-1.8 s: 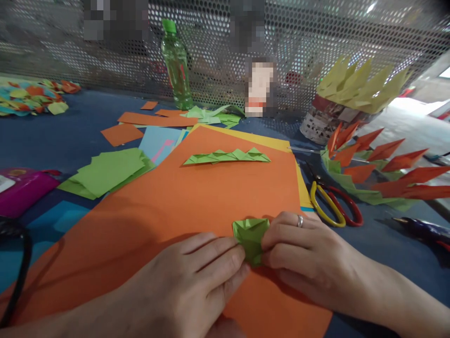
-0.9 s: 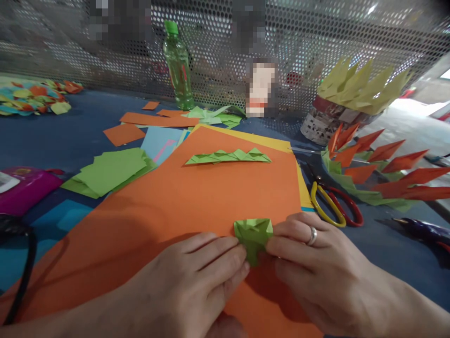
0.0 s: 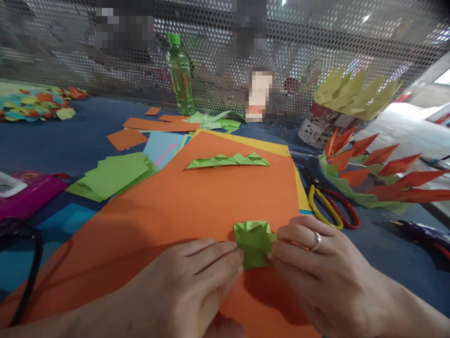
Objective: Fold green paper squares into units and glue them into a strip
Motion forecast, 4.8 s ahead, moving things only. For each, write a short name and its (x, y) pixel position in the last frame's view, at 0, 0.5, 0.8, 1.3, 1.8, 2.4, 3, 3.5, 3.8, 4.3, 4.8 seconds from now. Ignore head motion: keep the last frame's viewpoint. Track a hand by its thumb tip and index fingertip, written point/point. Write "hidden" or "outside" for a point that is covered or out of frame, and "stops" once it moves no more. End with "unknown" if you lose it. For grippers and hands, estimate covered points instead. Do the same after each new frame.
small folded green paper unit: (254, 244) (253, 244) (256, 244) (251, 260) (244, 255) (248, 247) (249, 253) (242, 261) (241, 258) (238, 250) (237, 250)
left hand: (257, 318)/(243, 277) (251, 321)/(244, 273) (262, 330)/(245, 275) (226, 249)/(242, 234) (238, 244)/(241, 250) (229, 239)/(251, 246) (223, 256)/(248, 254) (237, 283)/(239, 268) (227, 260)/(230, 277) (221, 252)/(212, 269) (221, 247)/(210, 263)
right hand: (280, 271)/(283, 286) (286, 268)/(269, 269) (284, 219)/(273, 218) (267, 246)/(273, 247) (263, 250)/(263, 251) (279, 246)/(267, 251) (274, 253)/(264, 262) (271, 257)/(262, 270) (263, 265)/(267, 279) (252, 252)/(264, 264) (255, 247)/(268, 259)

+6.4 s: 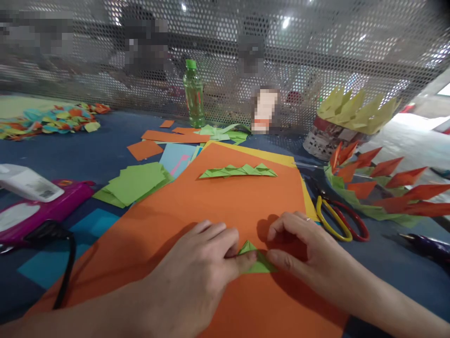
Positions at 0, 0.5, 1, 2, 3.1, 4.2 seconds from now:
left hand: (226, 262)/(254, 266) (231, 256)/(240, 261) (228, 257)/(244, 254) (229, 253)/(247, 252) (241, 253)/(247, 267) (226, 265)/(238, 285)
right hand: (266, 255)/(275, 247) (262, 258)/(258, 244) (267, 260)/(262, 253) (269, 261)/(266, 260) (264, 257)/(261, 267) (265, 270)/(264, 281)

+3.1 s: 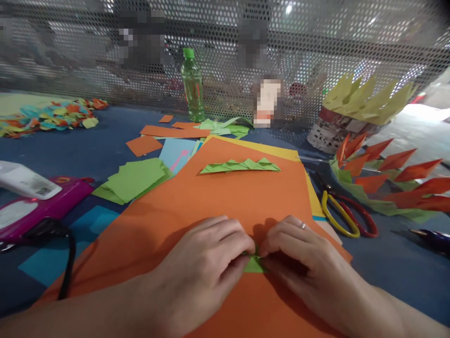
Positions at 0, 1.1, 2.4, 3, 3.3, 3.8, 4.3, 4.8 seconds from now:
small folded green paper unit: (254, 264) (254, 258) (252, 253) (252, 256) (253, 257) (253, 258) (257, 257) (254, 259)
left hand: (243, 250)/(250, 265) (228, 263)/(241, 283) (238, 267)/(244, 272) (240, 267)/(246, 272) (236, 268)/(243, 275) (230, 265)/(237, 275) (272, 302)/(255, 265) (261, 286)/(245, 266)
right hand: (267, 255)/(265, 265) (269, 268)/(268, 279) (269, 275)/(259, 276) (275, 270)/(265, 272) (283, 267)/(271, 277) (285, 270)/(269, 276) (285, 272)/(269, 278) (290, 267)/(271, 272)

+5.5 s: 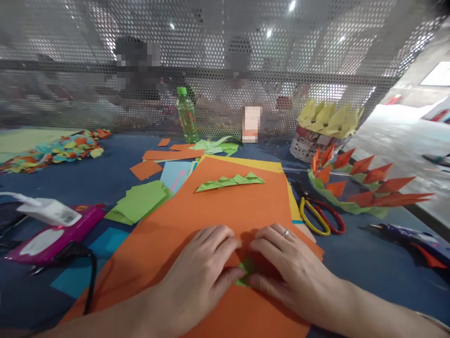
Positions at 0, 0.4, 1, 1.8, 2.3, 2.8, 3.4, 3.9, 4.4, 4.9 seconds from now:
small folded green paper unit: (245, 272) (247, 284) (259, 270) stops
strip of joined green paper units: (230, 182) (230, 182) (233, 180) (243, 209) (247, 220) (248, 220) (251, 227) (251, 231) stops
dark blue hot glue gun: (418, 244) (418, 244) (418, 244) hidden hidden hidden (337, 249) (330, 252) stops
left hand: (239, 267)/(243, 251) (251, 292)/(249, 277) (250, 176)/(247, 170) (256, 218)/(253, 212) (263, 245)/(254, 228) (264, 240)/(254, 235) (269, 247)/(257, 243) (268, 251)/(258, 246) (265, 249)/(254, 243) (264, 246)/(252, 243)
right hand: (248, 274)/(251, 260) (260, 272)/(258, 273) (309, 230)/(296, 230) unknown

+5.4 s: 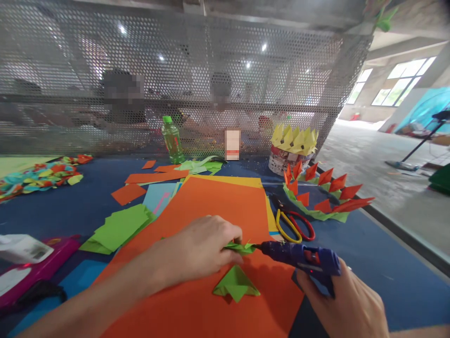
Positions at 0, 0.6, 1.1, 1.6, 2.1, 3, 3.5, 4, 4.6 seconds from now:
small folded green paper unit: (236, 284) (236, 284) (236, 284) (236, 284) (235, 283) (252, 226) (249, 231) (252, 233) (251, 235)
strip of joined green paper units: (233, 247) (232, 247) (232, 241) (229, 238) (225, 232) (219, 228) (221, 234) (227, 237) (227, 238)
dark blue hot glue gun: (307, 259) (313, 258) (339, 258) (378, 258) stops
left hand: (238, 258)/(230, 256) (238, 257)/(231, 255) (238, 253)/(232, 250) (236, 250)/(230, 248) (231, 244)/(226, 243) (225, 240)/(220, 240) (230, 247)/(218, 246) (232, 253)/(220, 251) (233, 255)/(223, 253)

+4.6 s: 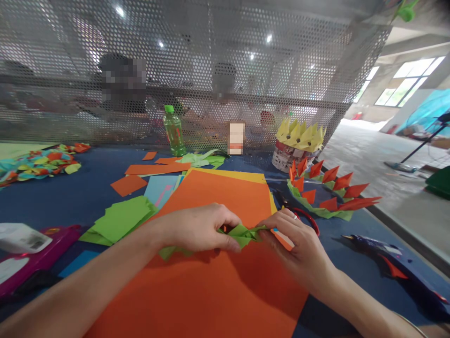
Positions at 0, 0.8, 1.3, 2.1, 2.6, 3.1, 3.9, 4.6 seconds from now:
small folded green paper unit: (259, 231) (258, 232) (258, 233) (261, 239) (263, 241) (265, 246) (265, 243) (265, 246)
strip of joined green paper units: (233, 233) (233, 231) (234, 229) (237, 234) (239, 235) (242, 240) stops
left hand: (240, 251)/(229, 248) (240, 246)/(227, 246) (242, 240)/(227, 245) (238, 241)/(229, 250) (243, 241)/(228, 249) (244, 247)/(229, 256) (239, 241)/(238, 246) (241, 245)/(242, 249)
right hand: (266, 230)/(262, 237) (266, 232)/(258, 235) (265, 232)/(259, 236) (255, 242)/(252, 241) (254, 244)/(252, 247) (258, 248)/(259, 256) (259, 246)/(255, 246) (257, 248)/(261, 252)

